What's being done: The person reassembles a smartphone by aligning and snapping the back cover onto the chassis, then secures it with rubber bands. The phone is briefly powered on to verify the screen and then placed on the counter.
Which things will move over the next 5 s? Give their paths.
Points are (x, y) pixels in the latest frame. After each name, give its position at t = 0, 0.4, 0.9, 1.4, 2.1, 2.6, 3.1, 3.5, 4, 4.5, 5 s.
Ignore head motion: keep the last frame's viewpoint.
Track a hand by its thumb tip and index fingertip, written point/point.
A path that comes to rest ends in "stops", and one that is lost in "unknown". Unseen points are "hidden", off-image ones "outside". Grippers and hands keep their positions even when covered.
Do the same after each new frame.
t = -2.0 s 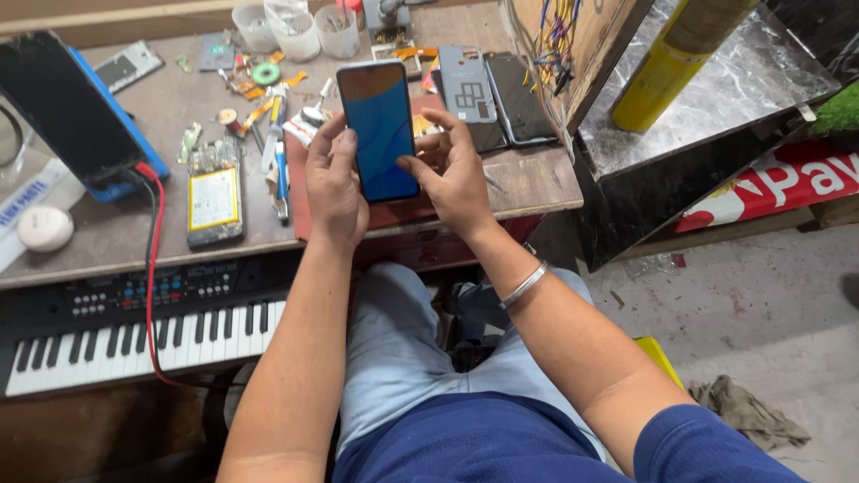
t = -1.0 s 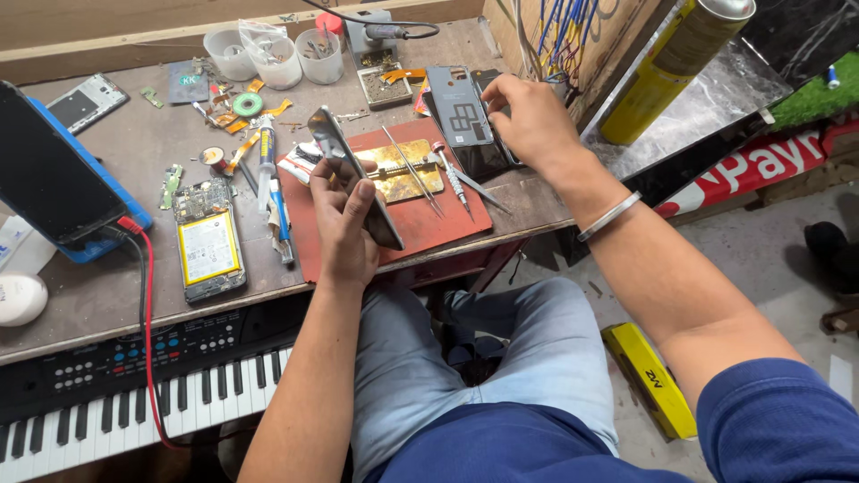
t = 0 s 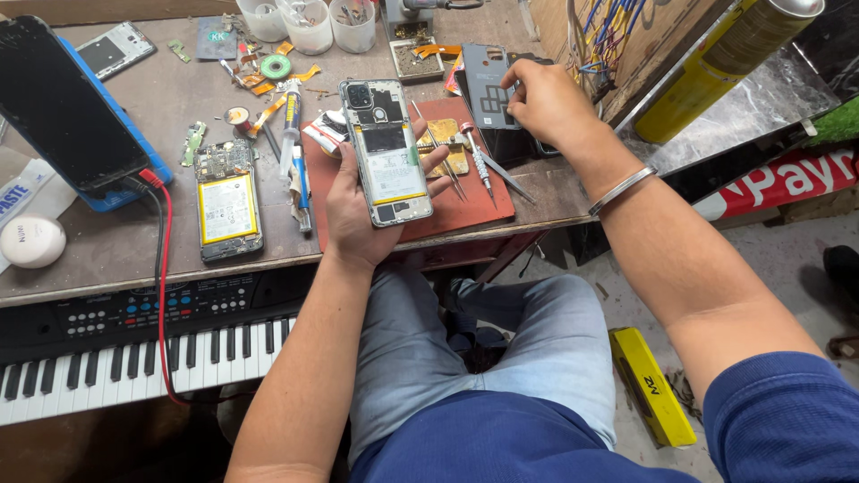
smartphone with exposed back: (385, 152) (385, 152) (398, 161) (403, 163) (405, 163) (405, 164) (410, 166) (411, 167) (412, 167) (411, 167) (403, 164)
left hand: (340, 139)/(400, 114) (340, 139)/(398, 112) (343, 137)/(417, 121) (355, 136)/(422, 122) (358, 136)/(422, 123) (358, 136)/(423, 122) (366, 139)/(430, 137) (368, 138)/(430, 135) (368, 140)/(430, 137) (368, 138)/(433, 136) (356, 137)/(422, 126)
right hand: (515, 105)/(508, 86) (513, 95)/(524, 65) (469, 119)/(509, 87) (462, 114)/(493, 74) (463, 113)/(492, 81) (460, 118)/(493, 84) (430, 136)/(456, 107) (428, 138)/(453, 112) (426, 138)/(453, 113) (439, 131)/(465, 109) (538, 104)/(559, 90)

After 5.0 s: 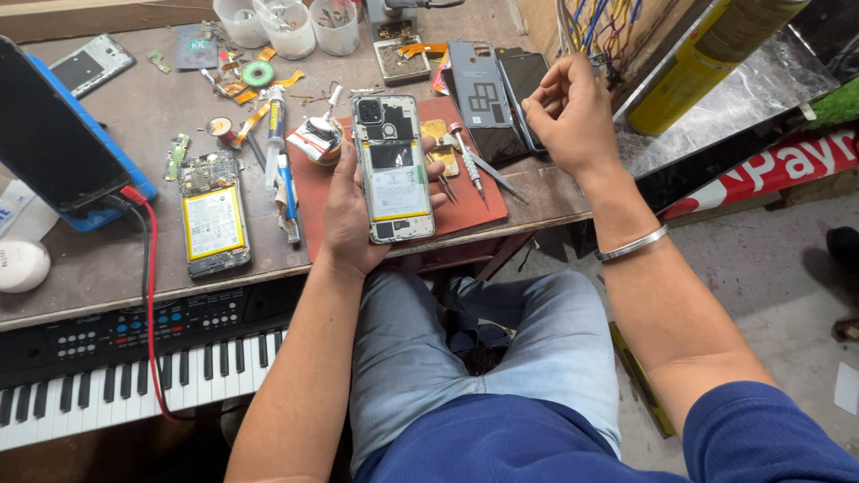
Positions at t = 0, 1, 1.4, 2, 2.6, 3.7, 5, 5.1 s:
smartphone with exposed back: (392, 168) (379, 166) (381, 166) (415, 177) (420, 178) (386, 165) (377, 163) (376, 164)
left hand: (342, 142)/(410, 128) (328, 145)/(393, 122) (329, 144)/(395, 122) (380, 156)/(441, 146) (389, 159)/(446, 152) (334, 147)/(396, 122) (339, 156)/(385, 120) (338, 156)/(386, 121)
right hand: (529, 99)/(549, 84) (505, 99)/(496, 93) (504, 98)/(492, 92) (407, 86)/(400, 68) (357, 89)/(351, 79) (493, 115)/(501, 89) (472, 126)/(484, 81) (481, 113)/(488, 79)

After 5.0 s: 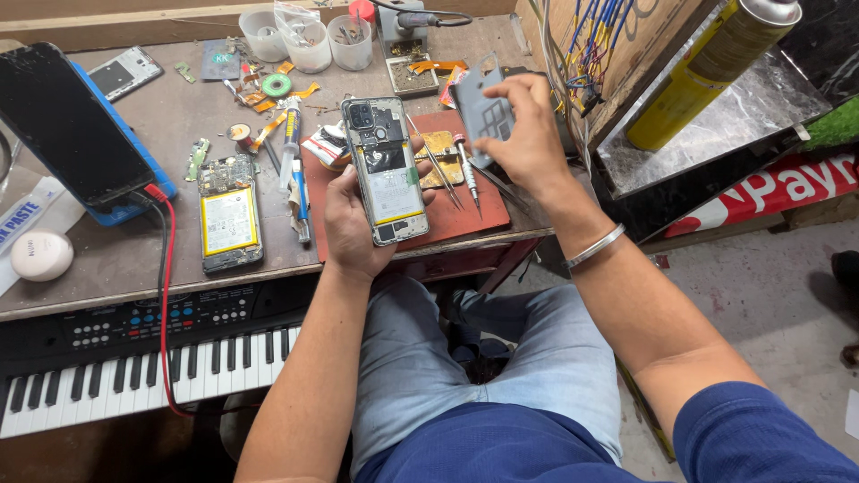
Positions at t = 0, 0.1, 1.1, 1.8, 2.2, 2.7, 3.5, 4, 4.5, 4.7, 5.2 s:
smartphone with exposed back: (385, 170) (384, 171) (374, 166) (370, 206) (309, 238) (322, 176) (355, 161) (354, 163) (355, 163) (355, 163) (357, 155)
grey phone back cover: (485, 114) (474, 97) (417, 221) (402, 267) (353, 299) (366, 227) (389, 207) (389, 208) (388, 207) (386, 206) (376, 209)
crumpled white and red glue tube: (326, 144) (326, 144) (326, 144) (326, 144) (326, 144) (433, 87) (426, 164) (430, 166) (431, 162) (457, 153) (458, 155)
left hand: (350, 163)/(395, 130) (349, 163)/(395, 131) (365, 187)/(411, 155) (346, 245)/(399, 191) (283, 278)/(345, 216) (293, 188)/(357, 152) (337, 155)/(388, 139) (343, 155)/(388, 138) (339, 155)/(384, 139) (332, 152)/(388, 140) (318, 149)/(398, 141)
right hand: (478, 139)/(489, 97) (486, 127)/(493, 94) (447, 205)/(440, 213) (424, 150)/(432, 119) (331, 116)/(337, 95) (429, 79)/(446, 58) (420, 161)/(421, 153) (415, 163)/(419, 154) (409, 164)/(416, 135) (439, 150)/(443, 113) (455, 159)/(454, 132)

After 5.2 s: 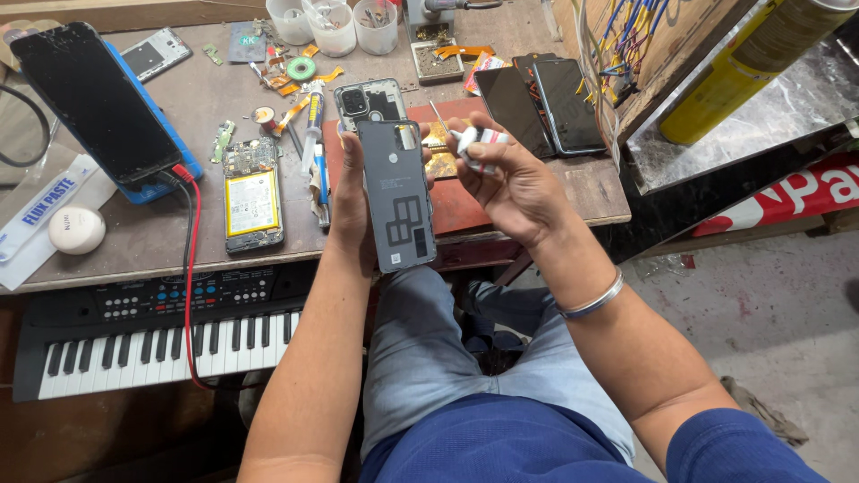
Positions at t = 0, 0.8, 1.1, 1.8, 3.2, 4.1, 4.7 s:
smartphone with exposed back: (378, 141) (381, 144) (387, 145) (392, 146) stops
grey phone back cover: (396, 196) (399, 196) (400, 195) (401, 195) (407, 201) stops
crumpled white and red glue tube: (482, 144) (426, 170) (404, 179) (399, 187) (412, 140) (439, 145) (454, 148)
left hand: (340, 134)/(420, 128) (348, 132)/(422, 129) (348, 133)/(416, 126) (357, 131)/(405, 128) (363, 133)/(432, 152) (367, 138)/(426, 149) (377, 139)/(428, 144)
right hand: (477, 148)/(477, 120) (419, 187)/(415, 156) (403, 199)/(396, 170) (394, 200)/(393, 180) (410, 151)/(405, 137) (442, 154)/(436, 145) (449, 157)/(447, 146)

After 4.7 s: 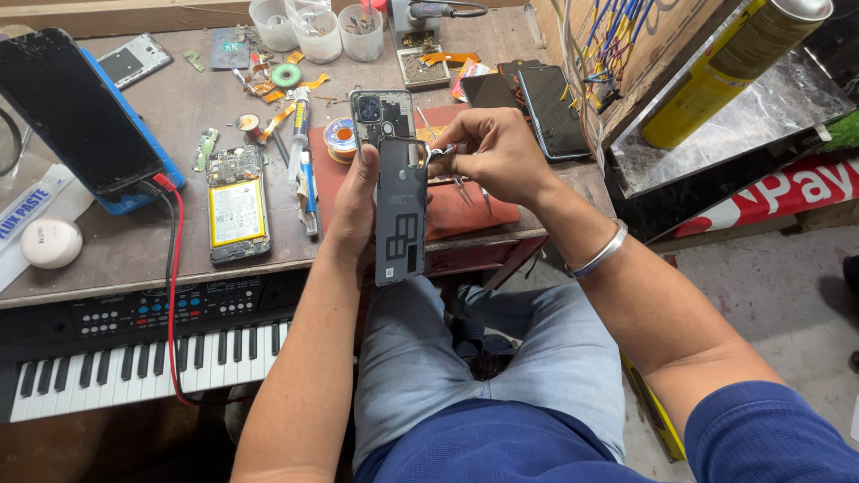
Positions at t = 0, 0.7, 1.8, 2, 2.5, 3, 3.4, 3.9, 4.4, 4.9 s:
smartphone with exposed back: (385, 157) (383, 156) (372, 155) (372, 154) (372, 154) (368, 153) (363, 150) (355, 149) stops
grey phone back cover: (400, 211) (403, 210) (399, 206) (399, 205) (399, 205) (398, 202) (394, 201) stops
crumpled white and red glue tube: (442, 154) (443, 169) (444, 218) (445, 222) (443, 215) (444, 235) (447, 246) (449, 262) (440, 270) (431, 273)
left hand: (364, 146)/(416, 150) (366, 150)/(410, 143) (356, 148)/(407, 140) (354, 149)/(407, 140) (355, 146)/(406, 139) (352, 145)/(404, 138) (344, 148)/(397, 138) (332, 146)/(388, 133) stops
right hand: (437, 163)/(435, 152) (436, 181)/(434, 169) (442, 230)/(438, 220) (442, 234)/(438, 225) (439, 227)/(436, 216) (442, 246)/(436, 236) (448, 255)/(442, 247) (448, 272)/(442, 264) (441, 282)/(432, 271) (433, 285)/(423, 275)

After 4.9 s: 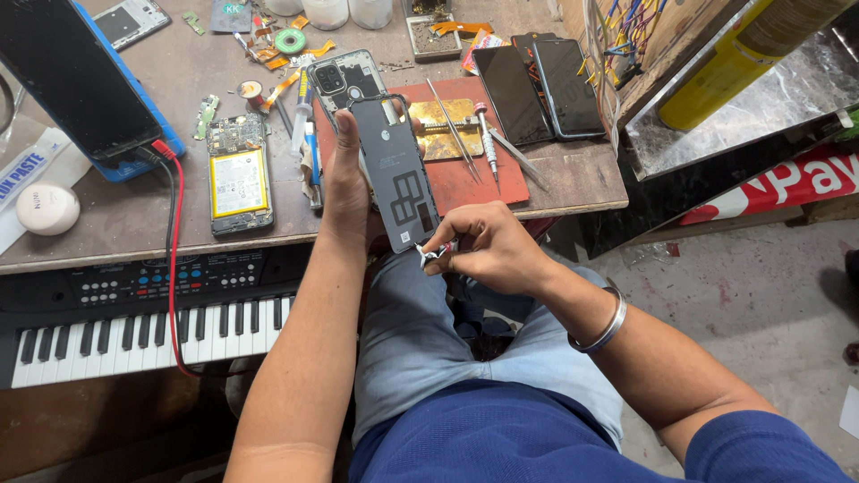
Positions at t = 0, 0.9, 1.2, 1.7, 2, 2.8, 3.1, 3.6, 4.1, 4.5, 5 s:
smartphone with exposed back: (361, 119) (364, 120) (367, 121) (370, 121) (370, 122) (373, 125) (368, 122) (368, 124) (367, 122) (375, 128) (378, 137)
grey phone back cover: (395, 173) (398, 171) (400, 170) (399, 171) (400, 173) (402, 178) (400, 178) (396, 178) (398, 180) (409, 194) (496, 105)
crumpled white and red glue tube: (436, 252) (410, 255) (405, 241) (399, 213) (393, 200) (413, 143) (521, 108) (528, 151) (515, 146) stops
left hand: (338, 115)/(397, 106) (344, 118)/(394, 103) (348, 117)/(401, 104) (349, 119)/(402, 110) (347, 116)/(403, 111) (349, 114)/(403, 104) (347, 117)/(403, 108) (339, 117)/(398, 109) (326, 130)/(392, 100) (340, 146)/(403, 110) (327, 119)/(387, 88)
right hand: (437, 264)/(428, 254) (413, 268)/(409, 256) (408, 256)/(404, 239) (403, 228)/(399, 214) (398, 218)/(395, 200) (411, 163)/(411, 142) (511, 125)/(535, 100) (520, 174)/(515, 164) (487, 199)/(454, 199) (464, 199)/(400, 210) (507, 156)/(497, 112)

